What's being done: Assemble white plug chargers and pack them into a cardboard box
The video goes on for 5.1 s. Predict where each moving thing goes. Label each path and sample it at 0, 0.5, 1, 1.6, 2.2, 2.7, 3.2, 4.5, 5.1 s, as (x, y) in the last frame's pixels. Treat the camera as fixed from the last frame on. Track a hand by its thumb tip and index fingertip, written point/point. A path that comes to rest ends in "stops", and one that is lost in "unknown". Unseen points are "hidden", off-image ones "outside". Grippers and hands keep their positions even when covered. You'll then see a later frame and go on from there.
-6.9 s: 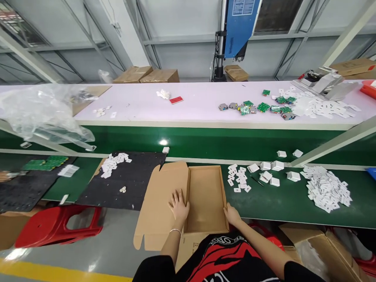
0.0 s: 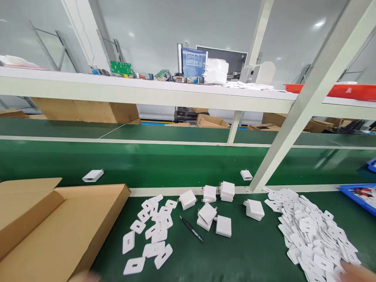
white plug charger: (187, 197) (190, 198) (162, 266) outside outside outside outside outside outside
white slotted cover plate: hidden hidden (267, 232) (272, 241) (270, 242) outside outside outside outside

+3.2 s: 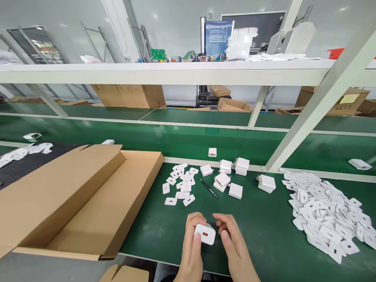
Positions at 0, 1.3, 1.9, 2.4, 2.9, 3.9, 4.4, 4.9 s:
white plug charger: (204, 233) (211, 230) (205, 235) (188, 222) (150, 207) stops
white plug charger: (223, 179) (223, 179) (223, 179) (223, 179) (223, 179) (214, 207) (214, 217) (215, 223)
white slotted cover plate: (205, 234) (209, 236) (202, 246) (186, 221) (149, 206) stops
white slotted cover plate: hidden hidden hidden hidden hidden (243, 215) (253, 212) (214, 227)
left hand: (196, 228)/(206, 227) (204, 224)/(213, 223) (184, 221)/(201, 211) (186, 225)/(185, 217) (170, 211)/(157, 199) (217, 215)/(210, 199) (219, 225)/(218, 208) (209, 225)/(215, 217)
right hand: (220, 229)/(211, 218) (214, 229)/(210, 224) (203, 243)/(205, 226) (211, 240)/(208, 215) (274, 225)/(286, 214) (246, 219)/(244, 220) (255, 212)/(253, 212) (220, 221)/(221, 218)

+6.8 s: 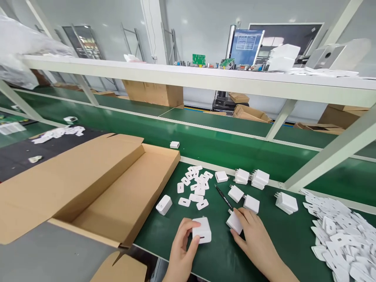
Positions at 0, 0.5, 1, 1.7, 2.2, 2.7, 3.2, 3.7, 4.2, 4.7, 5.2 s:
white plug charger: (164, 204) (164, 204) (164, 204) (166, 201) (194, 231) (196, 223) (85, 201) (74, 210) (77, 213) (83, 211) (87, 216)
white plug charger: (201, 230) (216, 241) (213, 244) (203, 232) (205, 232) (200, 233) (93, 198) (80, 206) (85, 210) (91, 204) (94, 207)
white slotted cover plate: (163, 202) (163, 202) (163, 202) (167, 200) (195, 230) hidden hidden hidden hidden hidden hidden
white slotted cover plate: (202, 237) (216, 254) (213, 258) (199, 232) (205, 231) (201, 233) hidden hidden hidden hidden hidden
left hand: (198, 233)/(200, 228) (207, 248)/(213, 240) (205, 249)/(212, 243) (164, 207)/(167, 194) (197, 237)/(197, 220) (194, 240)/(202, 211) (77, 209)/(105, 194) (81, 208)/(85, 208) (91, 203)/(94, 205) (95, 202)/(99, 199) (104, 194)/(103, 189)
right hand: (235, 228)/(231, 212) (222, 246)/(218, 230) (220, 248)/(216, 231) (210, 242)/(204, 229) (209, 245)/(205, 237) (213, 246)/(209, 236) (161, 255)/(157, 233) (113, 245)/(118, 242) (124, 242)/(123, 245) (126, 245)/(128, 243) (130, 263)/(130, 228)

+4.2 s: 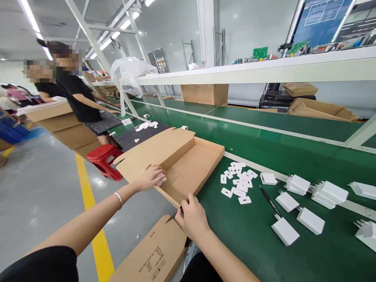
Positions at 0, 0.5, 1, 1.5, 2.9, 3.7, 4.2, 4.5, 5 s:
white plug charger: (286, 231) (286, 231) (286, 231) (289, 236) (283, 254) (255, 235) (273, 254) (289, 274) (292, 276)
black tweezers: (270, 201) (270, 201) (270, 201) (270, 201) (270, 201) (274, 236) outside outside outside
left hand: (165, 174)/(165, 177) (165, 175)/(167, 174) (172, 171)/(171, 167) (280, 253)/(290, 233) (279, 254)/(288, 252) (260, 238)/(258, 230) (269, 253)/(280, 246) (284, 270)/(298, 262) (288, 275)/(301, 267)
right hand: (182, 209)/(181, 211) (183, 211)/(184, 210) (187, 224)/(188, 199) outside (341, 272)/(331, 259) (280, 231)/(267, 226) outside/(337, 271) outside outside

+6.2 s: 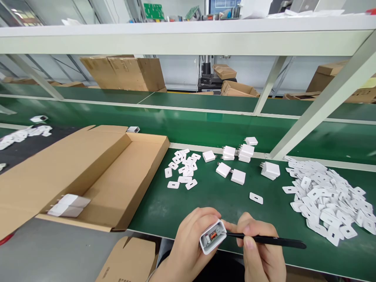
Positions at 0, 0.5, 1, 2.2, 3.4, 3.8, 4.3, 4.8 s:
white plug charger: (213, 237) (212, 235) (212, 234) (212, 230) stops
black tweezers: (266, 240) (260, 234) (256, 229) (251, 225) (248, 232) (244, 227) (242, 224) (239, 222)
right hand: (250, 234)/(242, 234) (247, 232)/(240, 232) (243, 229)/(237, 229) (243, 226)/(235, 227) (236, 231)/(230, 231) (233, 229)/(227, 231) (241, 227)/(233, 230) (235, 224)/(228, 228)

